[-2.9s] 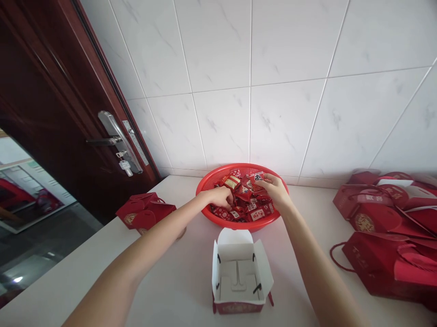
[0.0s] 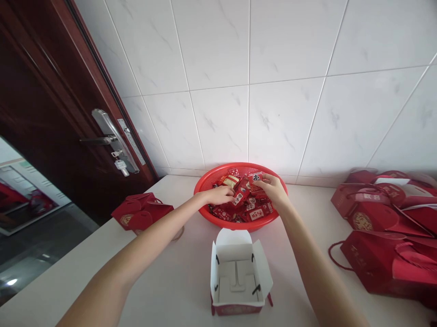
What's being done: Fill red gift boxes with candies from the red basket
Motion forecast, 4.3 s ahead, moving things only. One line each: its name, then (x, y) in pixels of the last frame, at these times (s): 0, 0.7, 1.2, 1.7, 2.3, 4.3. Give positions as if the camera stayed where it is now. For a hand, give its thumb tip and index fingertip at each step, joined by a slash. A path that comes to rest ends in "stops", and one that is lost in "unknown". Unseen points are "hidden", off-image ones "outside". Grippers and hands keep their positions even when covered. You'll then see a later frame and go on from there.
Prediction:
left hand: (235, 200)/(232, 205) (239, 188)/(227, 193) (248, 180)/(232, 186) (240, 168)/(237, 174) (232, 192)/(226, 190) (227, 198)/(232, 194)
right hand: (251, 181)/(255, 182) (253, 181)/(255, 180) (256, 179)/(259, 175) (259, 174)/(262, 172) stops

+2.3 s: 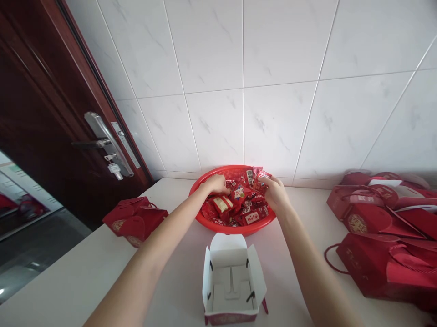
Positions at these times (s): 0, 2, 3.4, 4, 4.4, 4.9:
left hand: (229, 195)/(222, 193) (223, 201)/(228, 197) (248, 194)/(246, 186) (232, 190)/(240, 192) (236, 208)/(244, 198) (230, 192)/(236, 193)

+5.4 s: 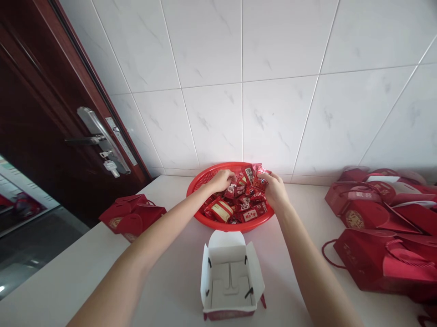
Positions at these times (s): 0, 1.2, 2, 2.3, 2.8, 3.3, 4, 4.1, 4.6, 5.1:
left hand: (228, 181)/(235, 184) (236, 204)/(232, 201) (231, 180)/(236, 183) (226, 181)/(231, 182) (240, 210)/(239, 207) (241, 217)/(241, 208) (238, 198)/(246, 192) (239, 195)/(245, 190) (242, 188)/(241, 187) (243, 182)/(235, 185)

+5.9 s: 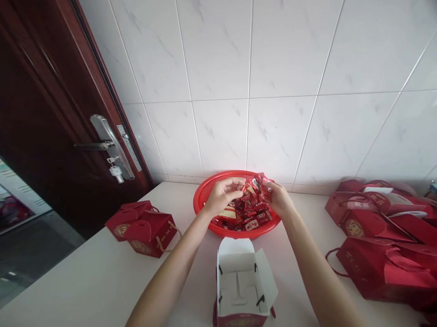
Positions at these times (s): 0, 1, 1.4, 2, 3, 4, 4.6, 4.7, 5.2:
bunch of red-wrapped candies: (255, 187) (250, 193) (252, 191) (247, 200) (217, 256) (201, 292) (221, 246) (198, 267) (199, 261)
left hand: (246, 194)/(245, 187) (247, 192)/(245, 196) (249, 188)/(246, 194) (242, 193)/(243, 203) (214, 270)/(192, 285) (209, 315)/(191, 313) (233, 255)/(213, 261) (220, 273)/(211, 275) (216, 258)/(215, 262)
right hand: (260, 183)/(263, 181) (247, 195)/(247, 190) (250, 194)/(248, 186) (250, 214)/(253, 203) (244, 251)/(238, 251) (247, 257)/(230, 261) (241, 246)/(236, 240) (243, 253)/(235, 243) (247, 260)/(240, 271)

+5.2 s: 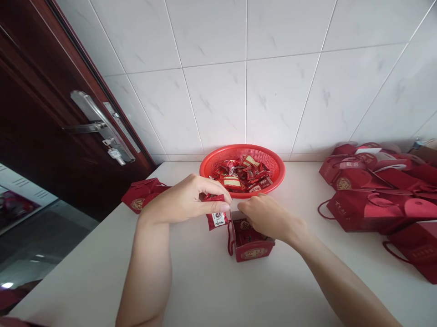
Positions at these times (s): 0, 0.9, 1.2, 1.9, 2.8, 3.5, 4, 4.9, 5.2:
red gift box with white interior: (253, 241) (253, 241) (253, 241) (253, 241) (248, 259) (245, 249) (245, 244) (263, 253) (263, 257)
bunch of red-wrapped candies: (217, 211) (255, 176) (265, 174) (255, 196) (252, 228) (244, 243) (243, 244) (261, 238) hidden
left hand: (232, 207)/(230, 211) (245, 190)/(251, 176) (250, 221)/(258, 218) (245, 198)/(247, 200) (228, 216)/(240, 229) (232, 209)/(245, 218) (230, 211)/(239, 217) (257, 206)/(266, 211) (272, 215)/(265, 225)
right hand: (254, 213)/(248, 222) (268, 179)/(275, 177) (270, 180)/(276, 178) (260, 198)/(257, 197) (263, 221)/(252, 227) (262, 237)/(261, 249) (256, 239)/(257, 253) (283, 230)/(285, 236) (276, 238)/(270, 230)

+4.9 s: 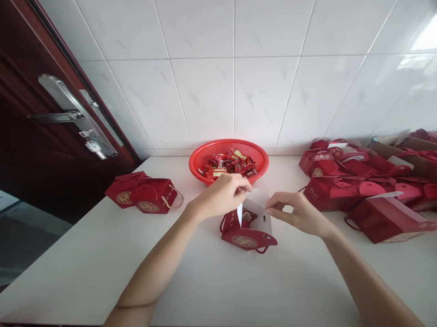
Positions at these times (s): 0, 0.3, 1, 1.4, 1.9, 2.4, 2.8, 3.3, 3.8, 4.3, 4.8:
red gift box with white interior: (247, 229) (247, 232) (246, 235) (247, 232) (246, 233) (246, 232) (261, 226) (266, 223) (264, 222) (261, 216) (262, 218)
left hand: (243, 191)/(251, 196) (256, 197)/(250, 208) (241, 230)/(254, 211) (243, 216)/(251, 192) (240, 218)/(247, 195) (239, 214)/(238, 218) (257, 224)/(259, 213) (261, 219)/(265, 206) (259, 214)/(264, 201) (258, 210)/(259, 192) (258, 216)/(261, 200)
right hand: (264, 209)/(267, 215) (259, 218)/(254, 212) (252, 223)/(250, 211) (252, 224)/(250, 212) (256, 244)/(252, 211) (253, 222)/(252, 206) (263, 214)/(258, 208) (265, 212)/(264, 213) (268, 207)/(269, 212) (265, 206)/(267, 208) (265, 208)/(269, 208)

